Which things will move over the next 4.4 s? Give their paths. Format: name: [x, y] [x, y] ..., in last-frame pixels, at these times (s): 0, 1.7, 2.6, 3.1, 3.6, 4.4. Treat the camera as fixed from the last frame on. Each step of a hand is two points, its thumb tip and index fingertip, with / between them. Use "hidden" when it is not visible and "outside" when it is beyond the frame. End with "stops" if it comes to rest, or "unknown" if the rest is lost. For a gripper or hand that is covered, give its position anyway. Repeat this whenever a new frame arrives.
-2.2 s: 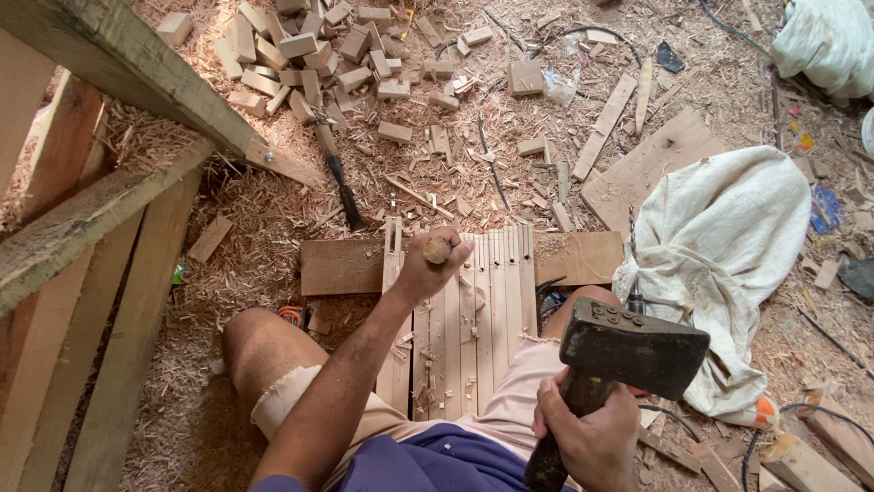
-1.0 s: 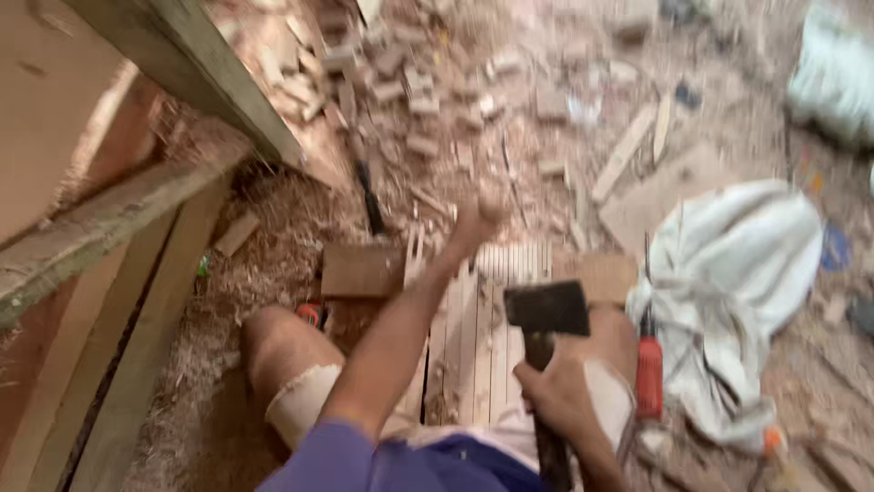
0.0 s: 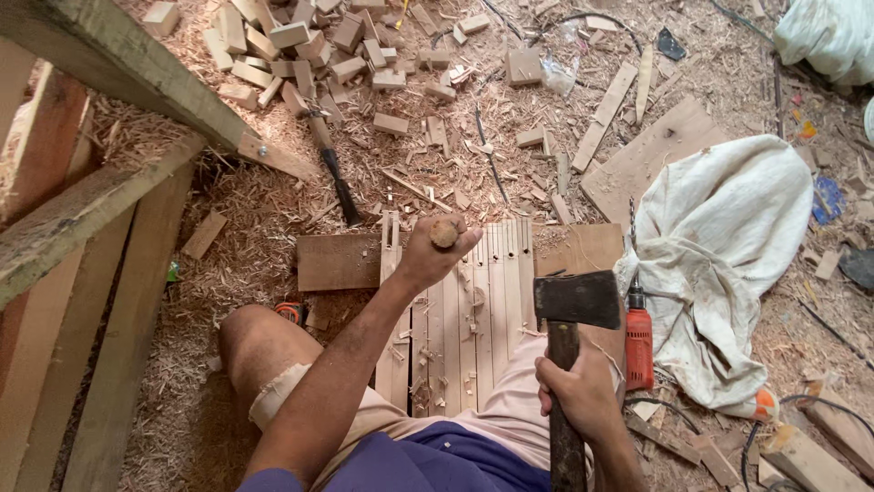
hatchet with wooden handle: [564, 342] [537, 379] [499, 331] [553, 381] [537, 375] [531, 371]
chisel with round wooden handle: [442, 239] [448, 285] [447, 289] [446, 318] [439, 295] [441, 192]
left hand: [481, 233]/[463, 249] [486, 243]/[465, 260] [487, 285]/[466, 299] [492, 293]/[469, 306] [469, 285]/[453, 299] [470, 169]/[465, 186]
right hand: [538, 361]/[546, 360] [519, 398]/[524, 400] [483, 345]/[494, 338] [533, 397]/[540, 407] [522, 398]/[526, 408] [518, 396]/[524, 395]

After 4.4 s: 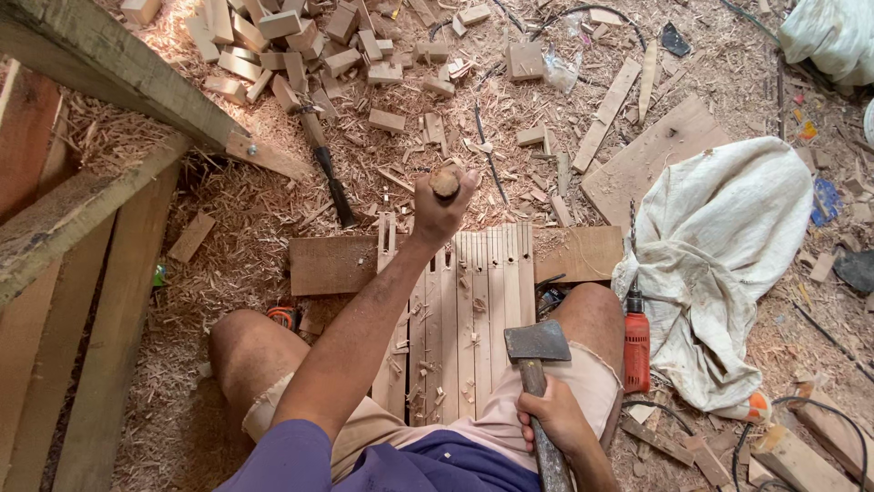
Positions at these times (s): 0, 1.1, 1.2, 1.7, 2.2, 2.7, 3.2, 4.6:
hatchet with wooden handle: [533, 377] [701, 159] [786, 171] [804, 161] [764, 185] [530, 339] [532, 378] [541, 359]
chisel with round wooden handle: [442, 195] [461, 189] [461, 188] [467, 204] [466, 218] [446, 164] [450, 174] [458, 208]
left hand: [472, 173]/[468, 189] [489, 165]/[482, 186] [493, 164]/[486, 184] [497, 185]/[491, 199] [496, 200]/[486, 214] [471, 134]/[473, 145] [469, 146]/[469, 159] [485, 182]/[479, 204]
right hand: [520, 402]/[525, 402] [596, 201]/[609, 202] [630, 161]/[644, 160] [634, 187]/[644, 176] [607, 208]/[612, 225] [513, 369]/[519, 377] [521, 406]/[526, 400] [523, 380]/[530, 372]

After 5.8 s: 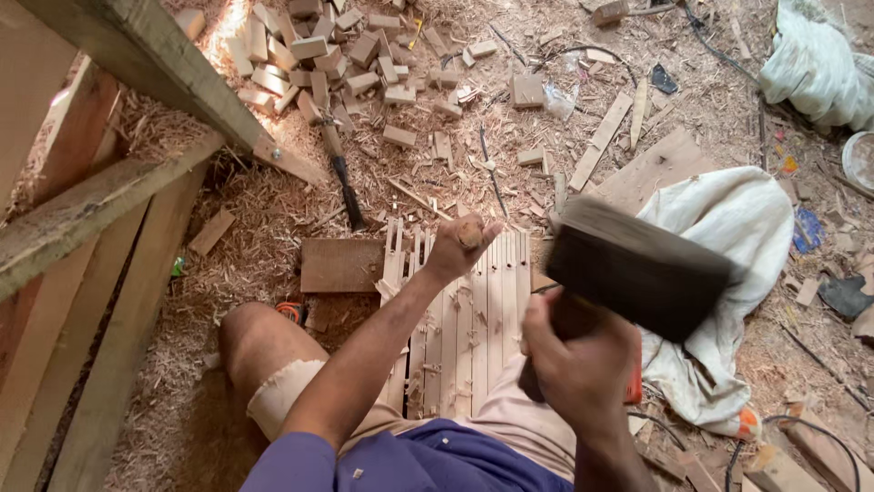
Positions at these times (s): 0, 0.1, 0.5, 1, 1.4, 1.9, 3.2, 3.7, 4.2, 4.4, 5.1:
hatchet with wooden handle: [594, 301] [628, 329] [537, 269] [525, 279] [547, 382] [531, 366] [487, 179] [530, 397] [528, 380] [536, 378] [496, 300]
chisel with round wooden handle: [467, 241] [466, 240] [455, 174] [455, 182] [452, 178] [451, 200] [453, 202] [454, 193] [421, 225] [426, 229] [451, 263]
left hand: [497, 224]/[486, 234] [501, 232]/[488, 243] [484, 156]/[480, 170] [475, 165]/[476, 177] [474, 157]/[474, 166] [477, 177]/[475, 192] [486, 185]/[482, 183] [473, 171]/[473, 178] [442, 208]/[437, 219] [447, 212]/[443, 226] [494, 250]/[492, 252]
right hand: [517, 305]/[532, 304] [509, 291]/[518, 289] [517, 295]/[527, 295] [508, 310]/[511, 314] [529, 403]/[535, 406] [518, 389]/[522, 385] [491, 198]/[498, 184] [512, 416]/[517, 413] [514, 402]/[519, 401] [519, 402]/[524, 403] [486, 318]/[503, 290]

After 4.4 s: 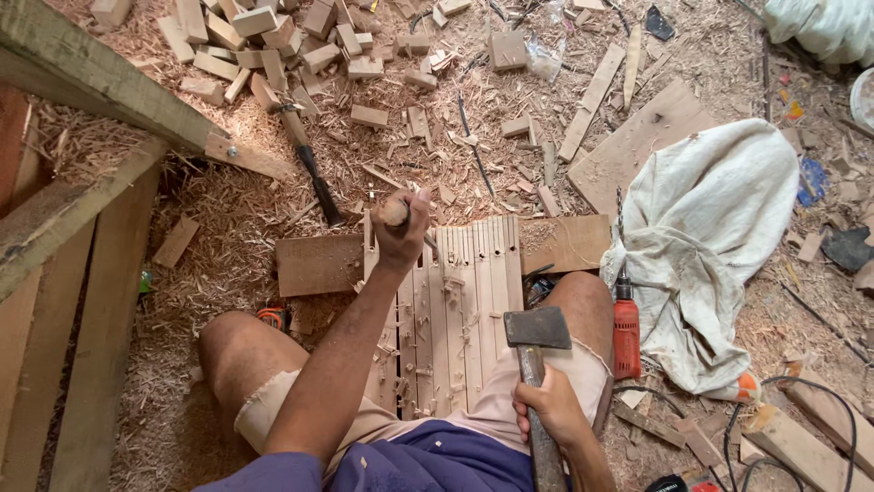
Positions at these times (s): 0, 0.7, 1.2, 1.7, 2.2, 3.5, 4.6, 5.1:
hatchet with wooden handle: [531, 366] [484, 292] [481, 296] [491, 330] [491, 332] [536, 316] [562, 408] [532, 360]
chisel with round wooden handle: [403, 220] [432, 257] [428, 258] [435, 267] [435, 267] [435, 267] [443, 302] [443, 226]
left hand: [426, 198]/[423, 214] [478, 238]/[477, 240] [445, 249]/[446, 240] [436, 475]/[464, 467] outside [442, 273]/[431, 224] [472, 299]/[451, 312] [469, 226]/[453, 242]
right hand: [515, 392]/[520, 392] [473, 313]/[491, 281] [465, 322]/[478, 304] [473, 339]/[480, 349] [474, 343]/[482, 349] [496, 328]/[500, 326] [527, 388]/[537, 369] [517, 374]/[529, 355]

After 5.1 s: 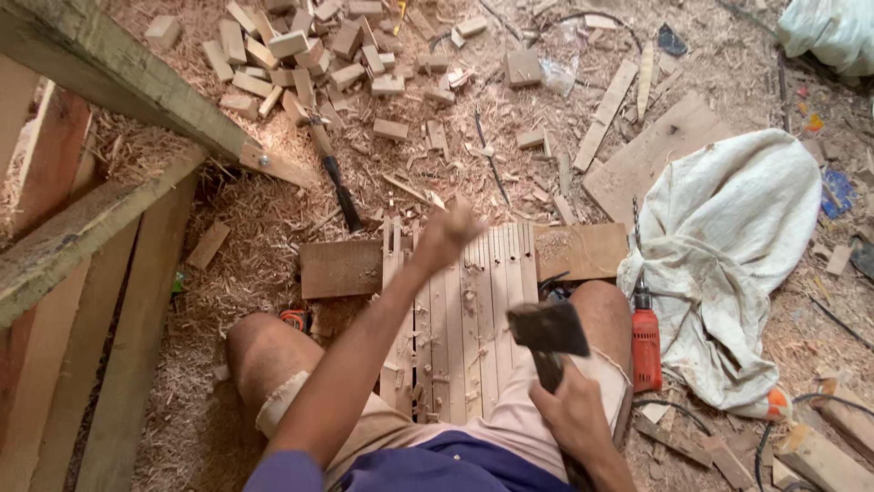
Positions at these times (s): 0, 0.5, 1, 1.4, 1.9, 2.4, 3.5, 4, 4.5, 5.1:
hatchet with wooden handle: [549, 369] [543, 388] [547, 393] [540, 398] [566, 385] [582, 369] [542, 330] [587, 362] [539, 342] [548, 378]
chisel with round wooden handle: [459, 225] [461, 315] [460, 303] [460, 307] [444, 265] [444, 261] [447, 200] [461, 297] [454, 211] [458, 315]
left hand: [485, 235]/[469, 250] [480, 312]/[466, 327] [480, 315]/[467, 330] [481, 301]/[461, 312] [475, 258]/[453, 270] [479, 257]/[459, 269] [487, 189]/[484, 190] [485, 295]/[471, 308] [489, 217]/[473, 229] [480, 318]/[469, 332]
right hand: [533, 382]/[546, 364] [534, 408]/[541, 388] [534, 416]/[536, 401] [529, 417]/[532, 407] [543, 398]/[550, 398] [550, 378]/[557, 382] [529, 351]/[545, 336] [558, 386]/[570, 381] [525, 358]/[542, 339] [543, 402]/[548, 385]

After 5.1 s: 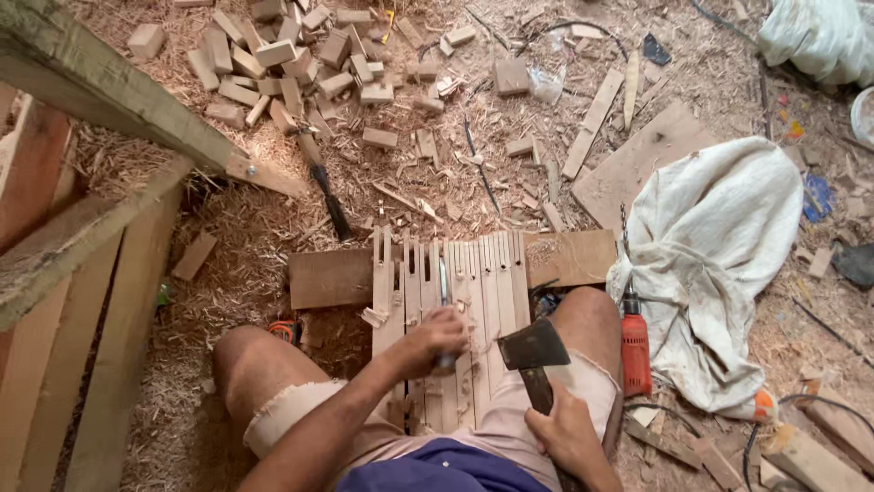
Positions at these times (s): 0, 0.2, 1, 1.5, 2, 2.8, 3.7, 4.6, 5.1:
hatchet with wooden handle: [537, 385] [538, 386] [543, 385] [568, 376] [527, 340] [588, 392] [560, 376] [537, 396] [557, 369]
chisel with round wooden handle: [445, 328] [449, 282] [431, 239] [457, 270] [464, 278] [444, 334] [450, 290] [460, 310] [455, 225]
left hand: [468, 327]/[458, 341] [478, 273]/[460, 288] [461, 229]/[448, 245] [477, 247]/[464, 270] [492, 261]/[474, 280] [477, 350]/[467, 358] [479, 270]/[470, 290] [489, 304]/[469, 311] [488, 231]/[464, 252]
right hand: [532, 409]/[537, 392] [532, 412]/[534, 392] [534, 407]/[536, 398] [546, 400]/[556, 392] [511, 363]/[524, 341] [566, 409]/[571, 411] [540, 389]/[545, 390] [493, 376]/[505, 349] [541, 393]/[553, 402]

